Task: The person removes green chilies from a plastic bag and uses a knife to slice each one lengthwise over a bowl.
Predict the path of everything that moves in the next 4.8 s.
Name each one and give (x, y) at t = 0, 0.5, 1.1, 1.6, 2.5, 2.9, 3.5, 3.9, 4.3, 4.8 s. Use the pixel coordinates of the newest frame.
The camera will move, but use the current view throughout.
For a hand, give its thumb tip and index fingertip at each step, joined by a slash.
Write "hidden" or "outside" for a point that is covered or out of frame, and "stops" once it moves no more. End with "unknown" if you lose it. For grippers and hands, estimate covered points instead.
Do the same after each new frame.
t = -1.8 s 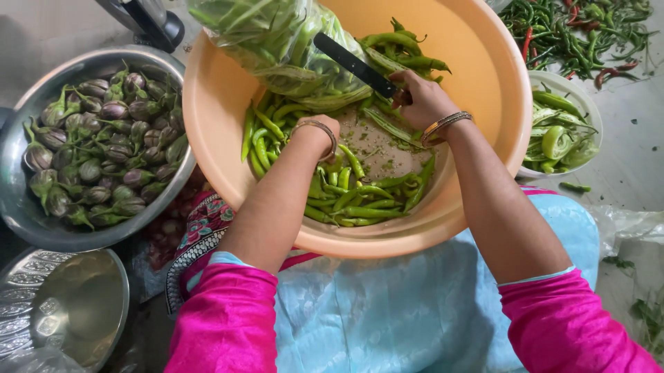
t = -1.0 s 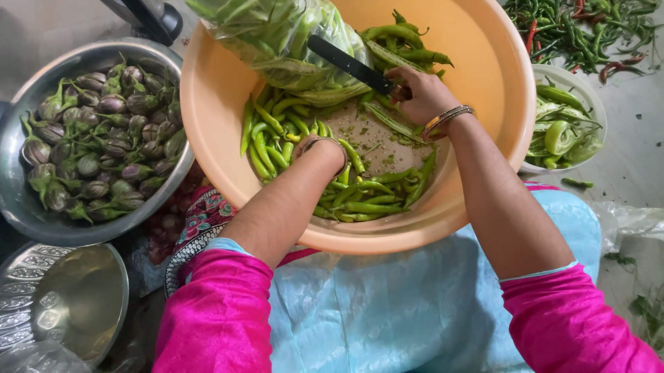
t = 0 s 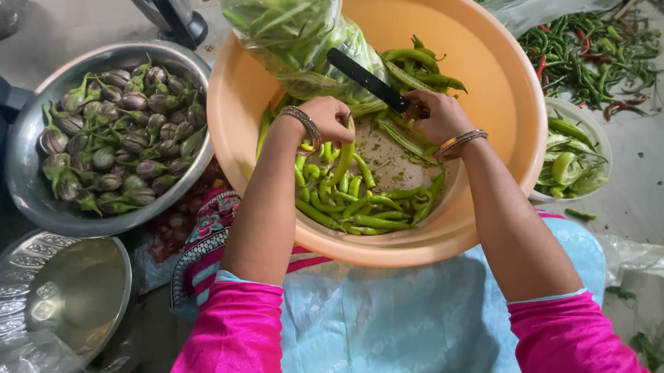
black-bladed knife with wooden handle: (392, 97) (408, 64) (399, 83) (400, 82) (413, 64) (408, 72) (398, 91) (402, 85) (406, 69) (422, 43)
long green chili: (345, 153) (364, 113) (364, 77) (365, 77) (377, 77) (373, 71) (355, 71) (344, 71) (352, 63) (365, 64)
left hand: (348, 141)/(344, 138) (360, 89)/(357, 87) (340, 61)/(355, 71) (350, 64)/(359, 64) (372, 68)/(383, 72) (371, 65)/(368, 66) (366, 63)/(354, 62) (338, 49)/(326, 56) (345, 49)/(336, 54) (359, 56)/(342, 60)
right hand: (417, 125)/(405, 97) (416, 105)/(425, 73) (388, 120)/(421, 109) (392, 106)/(423, 103) (401, 83)/(429, 81) (399, 88)/(424, 83) (392, 105)/(421, 94) (394, 108)/(424, 92) (414, 81)/(422, 75) (434, 71)/(436, 53)

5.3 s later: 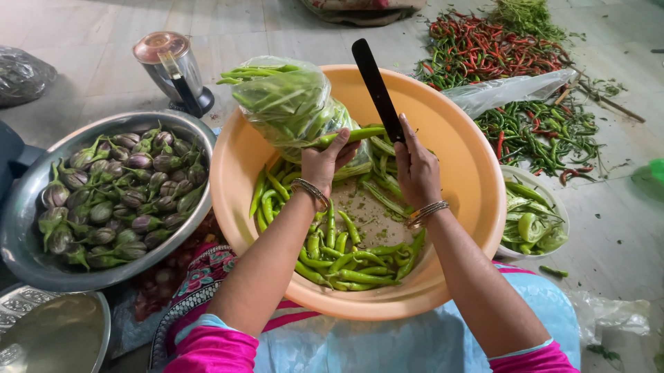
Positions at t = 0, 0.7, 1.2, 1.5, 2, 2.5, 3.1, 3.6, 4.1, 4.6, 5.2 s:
black-bladed knife with wooden handle: (389, 119) (388, 120) (391, 119) (381, 127) (381, 125) (381, 121) (372, 115) (366, 123) (359, 124) (356, 126) (371, 123)
long green chili: (350, 136) (353, 137) (354, 139) (363, 145) (363, 145) (368, 146) (359, 135) (347, 123) (355, 128) (371, 132) (381, 128)
left hand: (346, 132)/(347, 131) (350, 138)/(352, 134) (351, 139)/(356, 135) (363, 144)/(367, 139) (360, 141)/(363, 136) (366, 145)/(368, 137) (354, 135)/(357, 129) (338, 124)/(342, 118) (346, 130)/(347, 123) (363, 135)/(369, 130) (348, 128)/(354, 123)
right hand: (398, 143)/(404, 115) (395, 145)/(403, 115) (396, 147)/(419, 113) (389, 151)/(420, 113) (390, 155)/(425, 112) (392, 156)/(429, 114) (382, 152)/(380, 153) (383, 158)/(382, 149) (377, 160)/(379, 147) (373, 162)/(373, 151) (384, 155)/(380, 141)

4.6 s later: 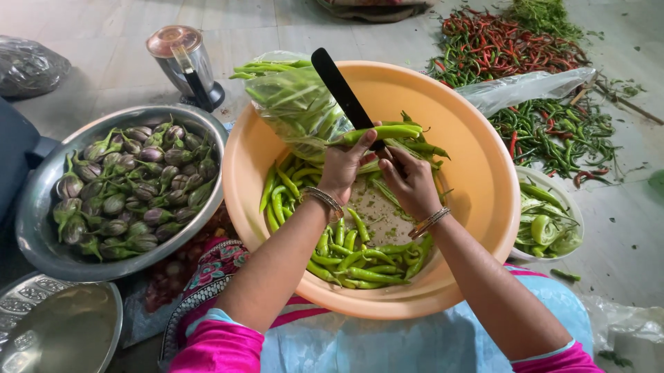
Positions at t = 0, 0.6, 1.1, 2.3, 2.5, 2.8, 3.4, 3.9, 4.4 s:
black-bladed knife with wooden handle: (365, 125) (380, 122) (380, 127) (380, 135) stops
long green chili: (381, 132) (391, 127) (394, 123) (401, 133) (401, 133) (404, 130) (401, 129) (405, 127) (407, 130)
left hand: (372, 134)/(378, 130) (357, 127)/(363, 122) (360, 129)/(366, 127) (364, 133)/(366, 137) (369, 138)/(369, 142) (373, 139)/(374, 143) (360, 131)/(362, 136) (367, 133)/(369, 137) (371, 136)/(373, 141)
right hand: (382, 162)/(382, 151) (393, 155)/(389, 140) (393, 157)/(383, 148) (392, 154)/(382, 164) (391, 153)/(382, 169) (395, 151)/(381, 166) (390, 156)/(378, 163) (390, 157)/(377, 150) (391, 157)/(378, 156)

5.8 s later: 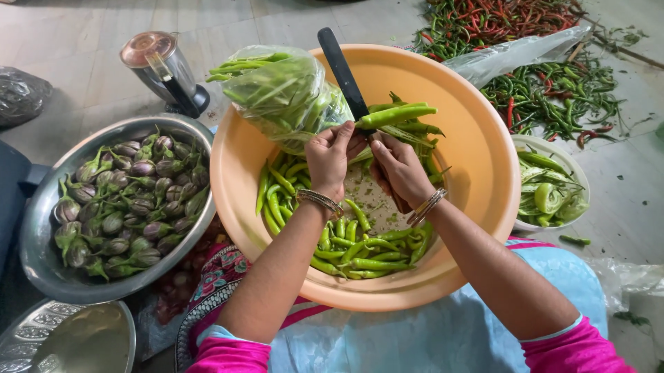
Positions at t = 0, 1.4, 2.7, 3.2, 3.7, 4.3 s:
black-bladed knife with wooden handle: (364, 120) (373, 144) (375, 146) (380, 143) (372, 148) (369, 144)
long green chili: (393, 115) (360, 158) (356, 169) (360, 161) (349, 168) (341, 165)
left hand: (349, 123)/(355, 125) (347, 131)/(351, 139) (370, 158)/(375, 150) (369, 156)/(374, 149) (359, 158)/(363, 152) (350, 155)/(355, 147)
right hand: (375, 142)/(367, 149) (384, 129)/(384, 176) (388, 132)/(397, 182) (410, 120)/(404, 178) (400, 119)/(393, 172) (397, 115)/(391, 176)

